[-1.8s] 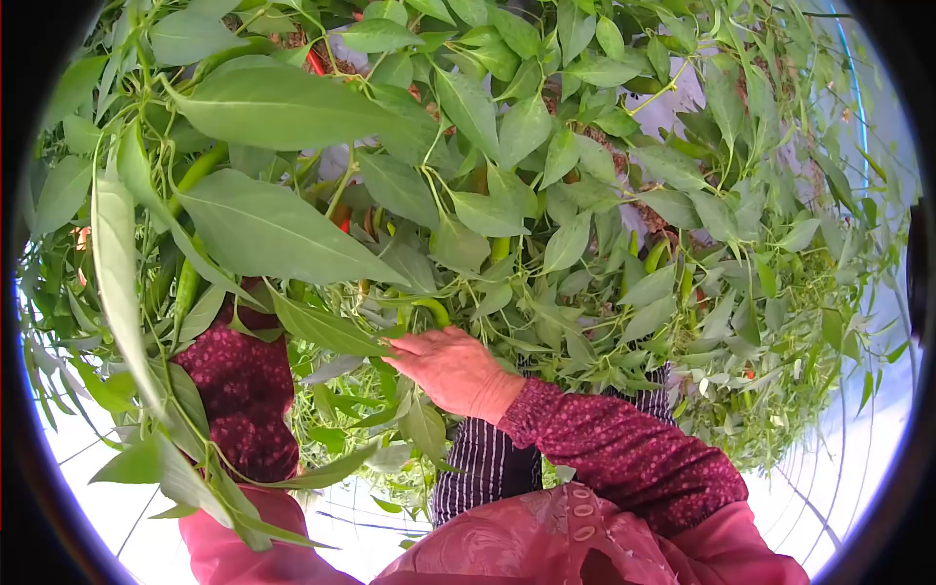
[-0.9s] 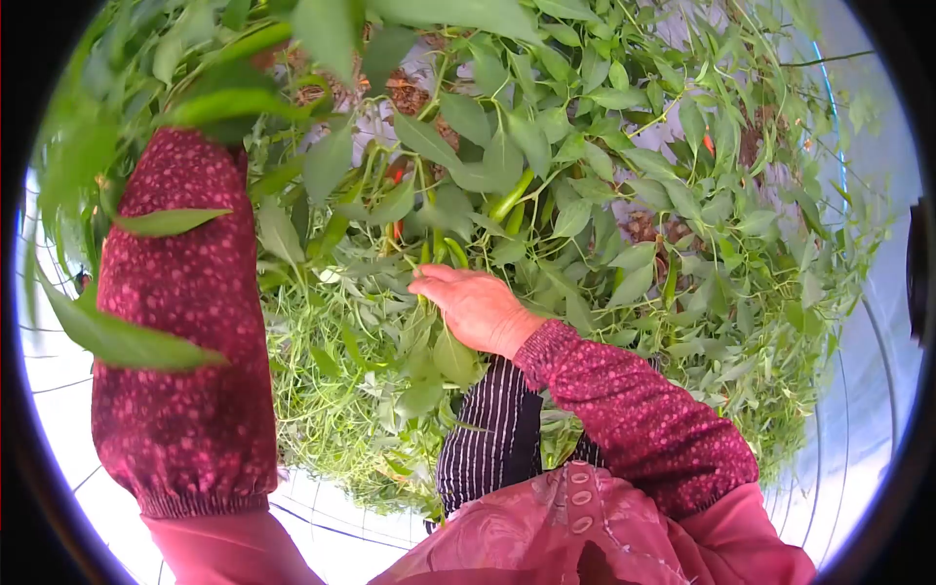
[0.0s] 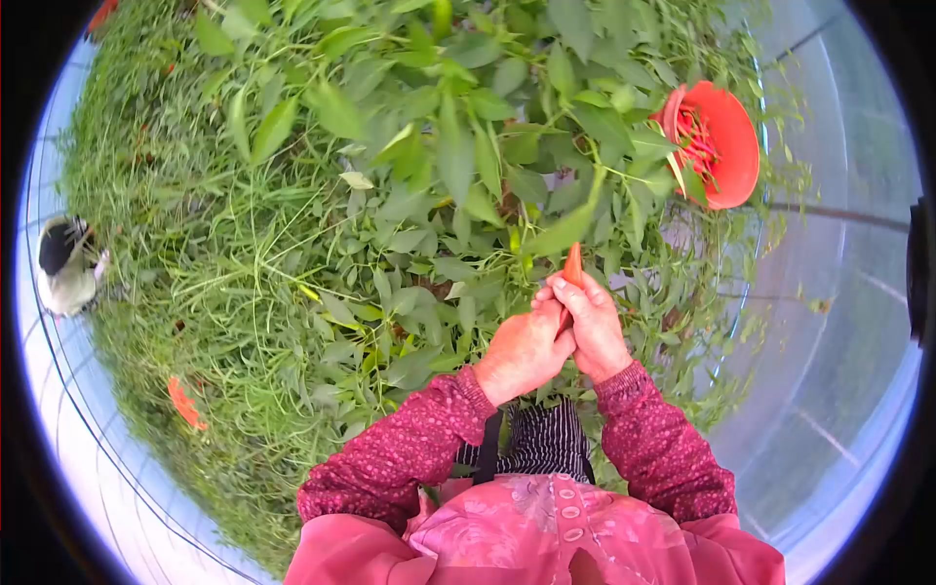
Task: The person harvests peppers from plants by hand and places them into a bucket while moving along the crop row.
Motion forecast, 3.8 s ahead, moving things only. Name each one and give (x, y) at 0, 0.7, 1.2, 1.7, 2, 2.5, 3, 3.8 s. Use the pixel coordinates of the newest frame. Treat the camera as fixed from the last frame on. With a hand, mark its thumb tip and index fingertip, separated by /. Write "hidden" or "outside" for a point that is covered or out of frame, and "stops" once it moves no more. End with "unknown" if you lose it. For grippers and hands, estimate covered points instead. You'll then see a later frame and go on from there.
red chili pepper: (572, 278) (483, 127) (542, 130) (521, 83) (497, 207) (620, 326) hidden hidden
left hand: (573, 332)/(562, 312) (423, 229)/(416, 210) (451, 248)/(444, 215) (453, 243)/(446, 222) (473, 225)/(469, 210) (610, 218)/(616, 206) (465, 67)/(479, 52) (432, 91)/(449, 67)
right hand: (561, 280)/(553, 282) (435, 103)/(434, 88) (497, 89)/(502, 79) (499, 92)/(508, 93) (460, 141)/(443, 142) (629, 278)/(608, 267) (802, 200)/(792, 198) unknown

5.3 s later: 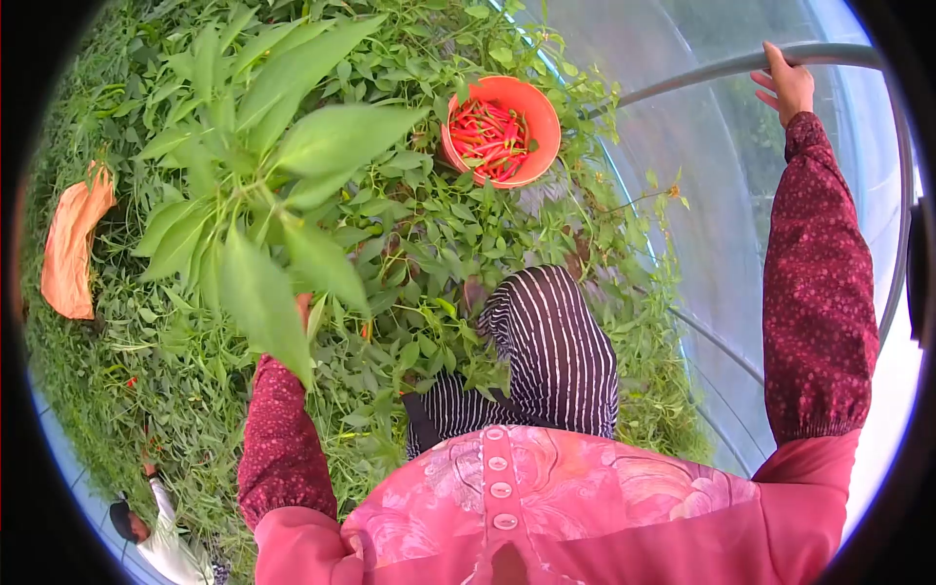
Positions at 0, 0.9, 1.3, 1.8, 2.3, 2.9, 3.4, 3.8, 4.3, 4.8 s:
left hand: (294, 309)/(299, 291) (342, 320)/(339, 306) (406, 237)/(403, 230) (247, 136)/(224, 119) (272, 282)/(228, 261) (262, 303)/(239, 265) (233, 301)/(214, 263) (234, 304)/(216, 267) (230, 298)/(216, 267) (240, 293)/(220, 293)
right hand: (764, 43)/(768, 53) (761, 33)/(763, 47) (766, 36)/(766, 48) (747, 46)/(760, 45) (746, 40)/(762, 41) (743, 40)/(764, 41) (748, 52)/(767, 49) stops

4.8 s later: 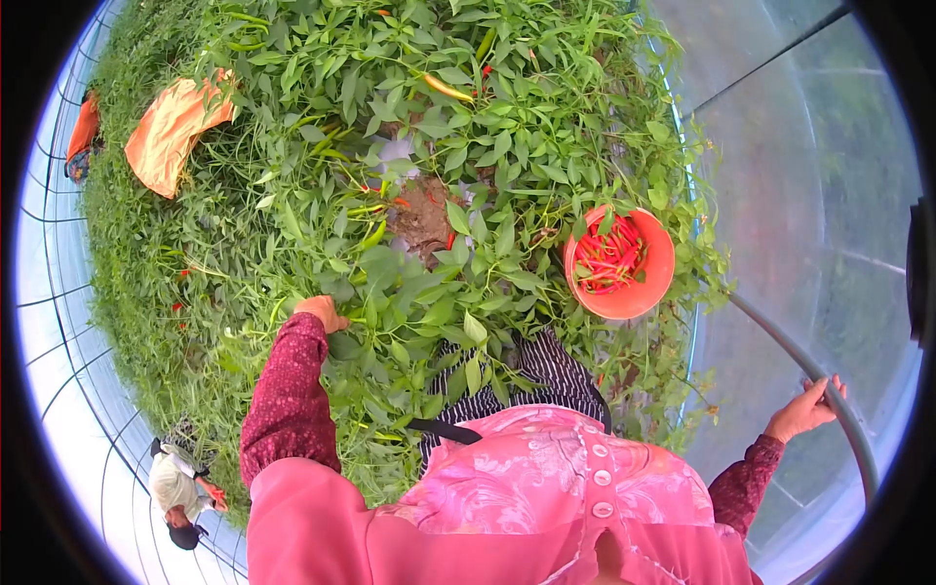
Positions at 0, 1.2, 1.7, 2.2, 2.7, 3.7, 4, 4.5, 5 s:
red chili pepper: hidden (373, 190) (373, 190) (373, 190) (343, 177) (407, 233) stops
left hand: (346, 323)/(325, 306) (343, 323)/(341, 310) (346, 186)/(347, 184) (355, 186)/(357, 185) (333, 170)/(334, 169) (364, 209)/(370, 202) (365, 213)/(372, 209) (362, 215)/(375, 205) (358, 221)/(364, 217)
right hand: (826, 382)/(841, 385) (346, 294)/(331, 282) (353, 288)/(341, 278) (361, 276)/(347, 271) (372, 249)/(359, 252) (406, 221)/(399, 220) stops

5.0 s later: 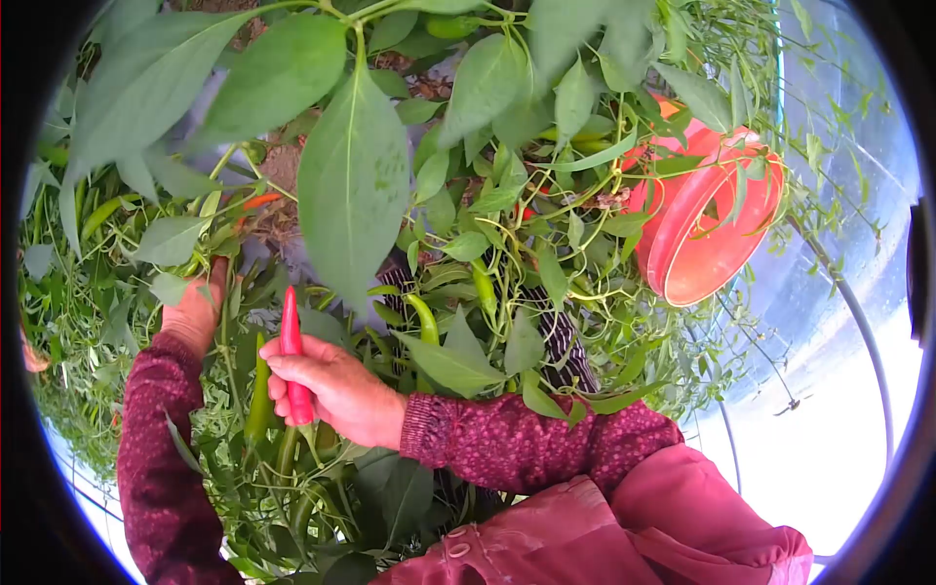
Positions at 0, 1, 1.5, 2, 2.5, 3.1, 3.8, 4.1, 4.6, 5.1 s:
red chili pepper: (294, 355) (303, 358) (308, 358) (312, 348) (326, 318) (349, 376) (590, 415) (718, 313) hidden hidden
red chili pepper: hidden hidden hidden (186, 294) (260, 295) (323, 250) (577, 426) (717, 314) hidden hidden
left hand: (208, 295)/(214, 273) (225, 299)/(225, 283) (214, 320)/(217, 309) (182, 316)/(175, 304) (280, 410)/(276, 386) (401, 321)/(424, 276) (578, 249)/(582, 201) (575, 281)/(586, 240) (566, 299)/(588, 256) (576, 299)/(590, 255)
right hand: (279, 358)/(266, 354) (281, 368)/(264, 361) (282, 367)/(267, 362) (282, 359)/(270, 349) (300, 311)/(277, 305) (329, 320)/(319, 308) (582, 450)/(558, 431) (746, 297)/(732, 276) (643, 318)/(624, 307) (576, 261)/(576, 246)

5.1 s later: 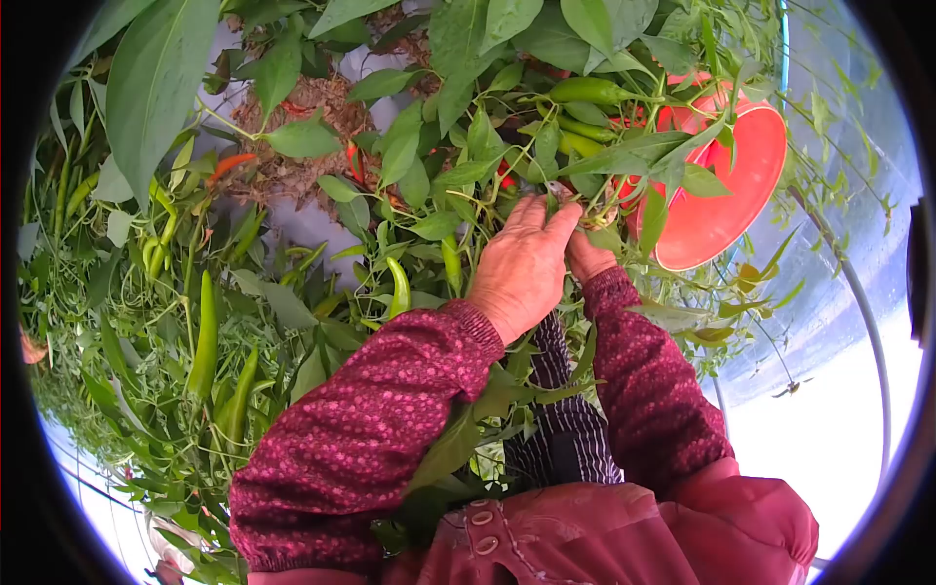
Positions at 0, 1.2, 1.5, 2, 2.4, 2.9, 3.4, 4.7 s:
small red chili pepper: hidden hidden hidden (587, 303) (580, 272) (580, 284) (581, 297) hidden
left hand: (555, 250)/(571, 202) (550, 243)/(568, 203) (545, 241)/(565, 203) (552, 220)/(563, 182) (554, 223)/(563, 186) (555, 220)/(560, 187) (558, 224)/(566, 193) outside
right hand: (561, 215)/(562, 201) (609, 245)/(605, 229) (626, 246)/(626, 224) (575, 238)/(564, 234) (547, 222)/(543, 197) (535, 239)/(534, 214) (544, 237)/(543, 221) (681, 160)/(676, 152)

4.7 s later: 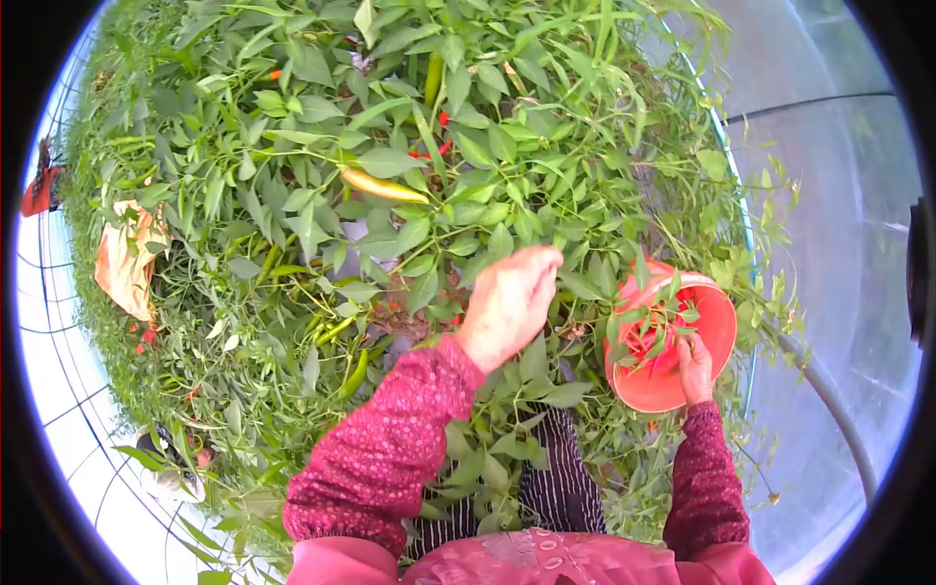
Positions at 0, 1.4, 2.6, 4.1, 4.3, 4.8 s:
curved red chili pepper: (420, 155) hidden (340, 142) (456, 237) (443, 276) (432, 315)
red chili pepper: (445, 148) (445, 148) (459, 135) (468, 289) (464, 321) (464, 357)
left hand: (548, 267)/(552, 253) (414, 158)/(414, 154) (320, 141)/(324, 149) (406, 126)/(407, 126) (389, 121)/(393, 120) (417, 144)/(413, 140)
right hand: (682, 344)/(681, 338) (453, 198)/(451, 185) (454, 91)/(458, 93) (446, 215)/(433, 210) (431, 251)/(419, 246) (421, 289)/(411, 285)

